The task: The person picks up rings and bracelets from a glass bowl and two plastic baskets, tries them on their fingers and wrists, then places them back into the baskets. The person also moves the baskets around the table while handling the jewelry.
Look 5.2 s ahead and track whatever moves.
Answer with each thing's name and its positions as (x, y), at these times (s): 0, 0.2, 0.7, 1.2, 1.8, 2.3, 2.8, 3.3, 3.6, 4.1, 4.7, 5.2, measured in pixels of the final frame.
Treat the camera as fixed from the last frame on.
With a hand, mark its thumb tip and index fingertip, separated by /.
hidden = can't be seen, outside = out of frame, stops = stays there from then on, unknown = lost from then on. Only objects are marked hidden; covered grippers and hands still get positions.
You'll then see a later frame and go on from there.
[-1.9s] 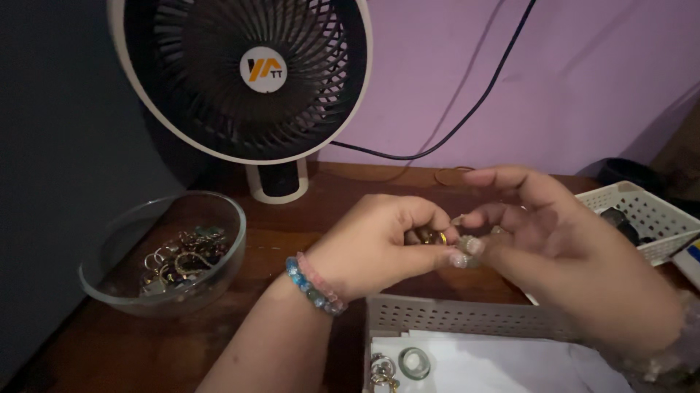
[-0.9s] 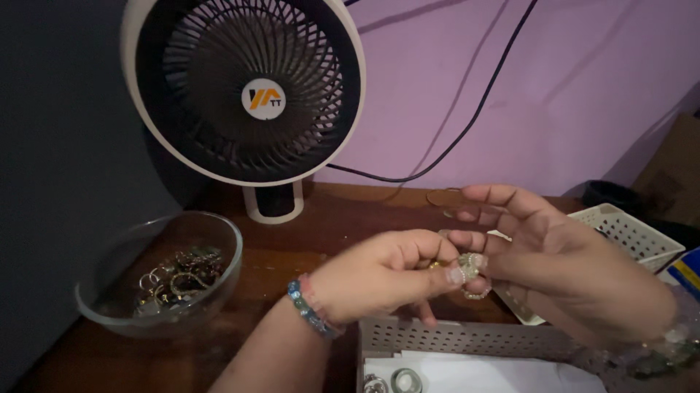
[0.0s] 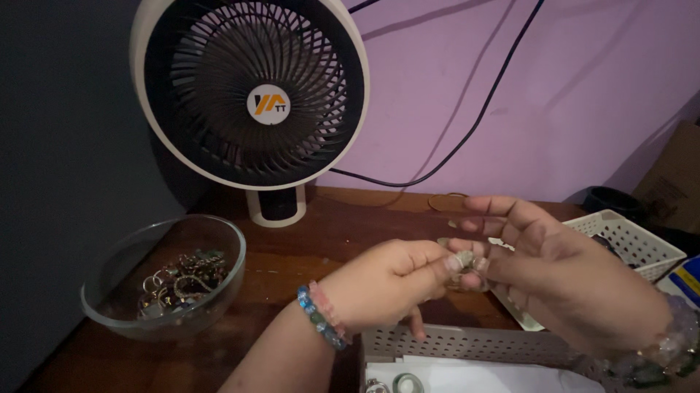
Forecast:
pale stone ring: (470, 281) (467, 283) (466, 290) (455, 265) (459, 255) outside outside outside outside outside outside hidden
gold ring: hidden hidden hidden hidden hidden hidden (438, 251) (444, 256) (442, 270) (415, 323) outside hidden
left hand: (460, 261)/(477, 286) (455, 258)/(477, 271) (457, 278)/(464, 295) (450, 255)/(442, 264) (437, 223)/(444, 230) (445, 249)/(451, 229) (440, 236)/(444, 241) (441, 243)/(444, 254) (443, 237)/(448, 232) (459, 266)/(448, 265) (437, 252)/(429, 251) (492, 314)/(471, 272)
right hand: (485, 256)/(475, 213) (483, 257)/(474, 215) (483, 272)/(463, 228) (483, 264)/(466, 232) (469, 272)/(469, 271) outside (466, 319)/(475, 318) (457, 273)/(465, 263) (450, 267)/(447, 266) outside (430, 377)/(422, 373) (418, 280)/(408, 252)

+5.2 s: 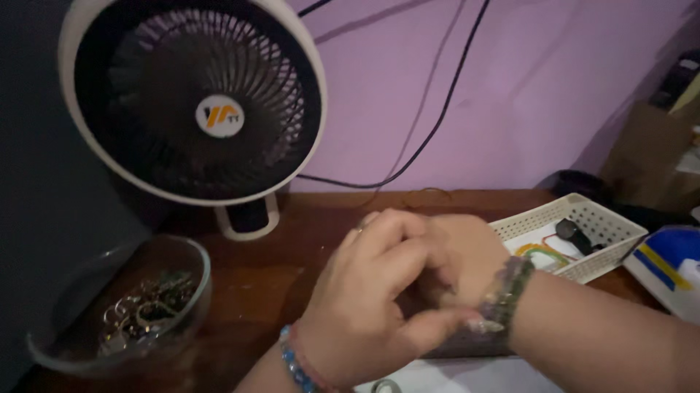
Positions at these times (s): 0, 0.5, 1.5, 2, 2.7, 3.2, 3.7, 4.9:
small cream plastic basket: (563, 240) (563, 240) (563, 240) (563, 240) (563, 240) (563, 240) (533, 254) (467, 273)
purple bead bracelet: hidden (474, 262) (429, 246) (380, 250) (380, 241) (394, 232) (386, 242) (427, 265)
left hand: (466, 318)/(442, 276) (453, 284)/(430, 261) (397, 229)/(396, 256) (374, 217)/(379, 232) (372, 215)/(382, 236) (356, 198)/(367, 222) (381, 220)/(397, 230) (403, 262)/(396, 236)
right hand: (394, 283)/(382, 255) (399, 253)/(411, 249) (386, 243)/(391, 244) (379, 249)/(377, 259) (382, 252)/(377, 236) (387, 246)/(379, 235) (463, 263)/(482, 266) (446, 260)/(430, 259)

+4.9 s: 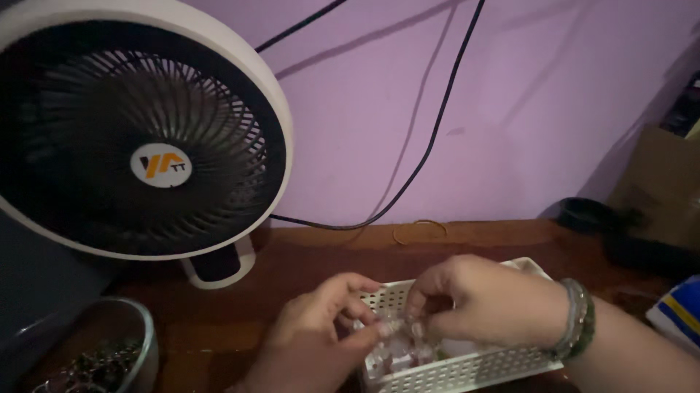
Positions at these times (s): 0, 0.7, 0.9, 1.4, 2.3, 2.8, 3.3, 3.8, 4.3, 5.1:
thin translucent bead bracelet: hidden hidden hidden hidden hidden hidden (548, 316) (538, 311) (419, 259) (459, 318)
left hand: (379, 332)/(374, 295) (380, 331)/(379, 318) (379, 328)/(377, 322) (377, 326)/(372, 334) (373, 317)/(372, 305) (536, 334)/(497, 300) (533, 341)/(508, 316) (508, 302)/(506, 330) (417, 233)/(418, 257) (427, 303)/(420, 304)
right hand: (427, 331)/(410, 327) (432, 341)/(410, 336) (425, 337)/(409, 336) (427, 342)/(402, 349) (417, 274)/(407, 271) (437, 277)/(432, 246) (430, 267)/(444, 239) (430, 285)/(438, 258) (430, 281)/(405, 274) (484, 311)/(468, 300)

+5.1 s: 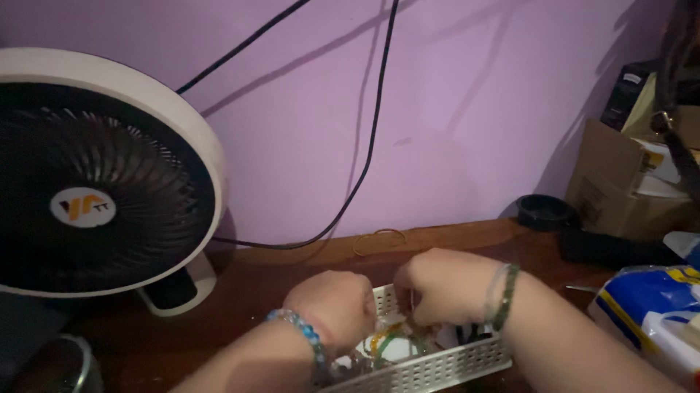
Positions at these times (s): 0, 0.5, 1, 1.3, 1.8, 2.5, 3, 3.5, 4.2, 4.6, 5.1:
thin grey bead bracelet: hidden hidden hidden hidden hidden (462, 286) (446, 264) (458, 259) (458, 281) (433, 274) (381, 256)
left hand: (369, 319)/(365, 319) (365, 309)/(369, 310) (359, 357)/(391, 363) (374, 300)/(386, 296) (454, 324)/(427, 295) (435, 315)/(421, 298) (398, 285)/(381, 287) (426, 282)/(418, 261) (425, 288)/(437, 302) (404, 277)/(398, 291) (377, 240)/(369, 260)
right hand: (422, 323)/(411, 312) (417, 311)/(413, 304) (436, 327)/(417, 324) (400, 286)/(399, 285) (398, 279)/(404, 269) (405, 271)/(408, 268) (372, 279)/(373, 269) (386, 229)/(385, 222) (385, 212)/(376, 224) (367, 271)/(354, 260) (365, 277)/(359, 284)

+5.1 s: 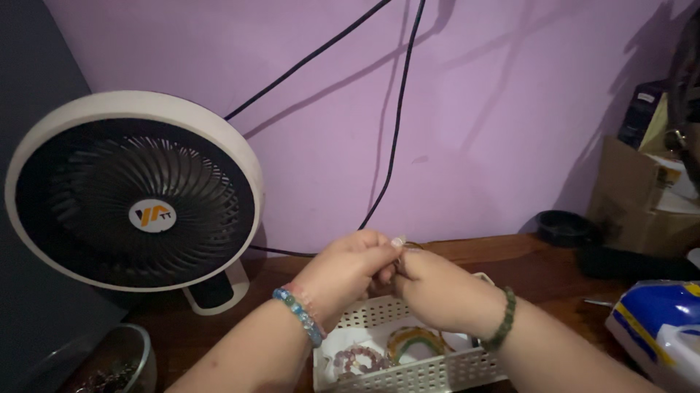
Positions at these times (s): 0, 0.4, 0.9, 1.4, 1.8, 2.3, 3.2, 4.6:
thin grey bead bracelet: (402, 260) (373, 235) (396, 264) (396, 276) (410, 326) (410, 341) hidden (406, 345)
dark green bead bracelet: hidden hidden hidden hidden hidden hidden (505, 297) (368, 237)
left hand: (399, 245)/(391, 263) (366, 218)/(373, 236) (388, 257)/(391, 257) (382, 270)/(385, 270) (387, 322)/(386, 324) (388, 335)/(384, 335) (481, 331)/(461, 320) (366, 231)/(366, 237)
right hand: (387, 280)/(382, 287) (389, 241)/(373, 224) (404, 263)/(398, 271) (412, 269)/(408, 272) (428, 313)/(423, 306) (433, 320)/(420, 312) (408, 246)/(420, 251) (394, 234)/(382, 213)

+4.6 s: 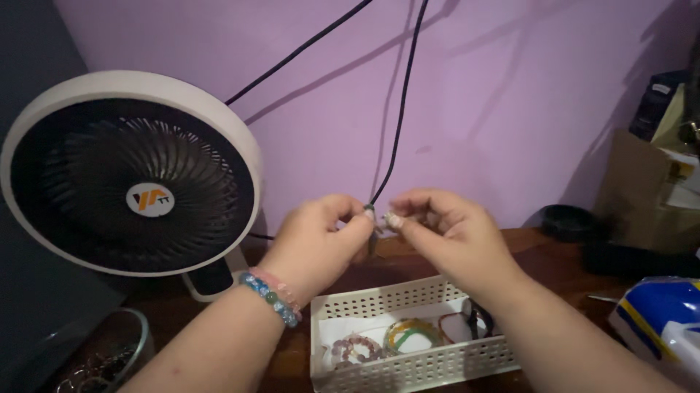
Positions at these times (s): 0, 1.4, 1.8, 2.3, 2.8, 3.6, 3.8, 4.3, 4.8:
dark green bead bracelet: (372, 227) (451, 323) stops
pink bead bracelet: hidden hidden hidden (339, 283) (345, 276) (389, 232) (390, 228) (402, 238) (396, 223)
left hand: (370, 221)/(370, 228) (430, 339)/(438, 337) (408, 298)/(415, 290) (373, 249)/(363, 232) (353, 229)/(346, 221) (429, 267)/(425, 267) (422, 266)/(428, 266) (410, 228)/(429, 229) (391, 185)/(397, 220)
right hand: (399, 225)/(387, 203) (466, 306)/(454, 298) (458, 277)/(446, 271) (343, 300)/(345, 283) (356, 268)/(351, 277) (402, 225)/(392, 241) (403, 219)/(397, 235) (400, 226)/(391, 233) (417, 227)/(410, 217)

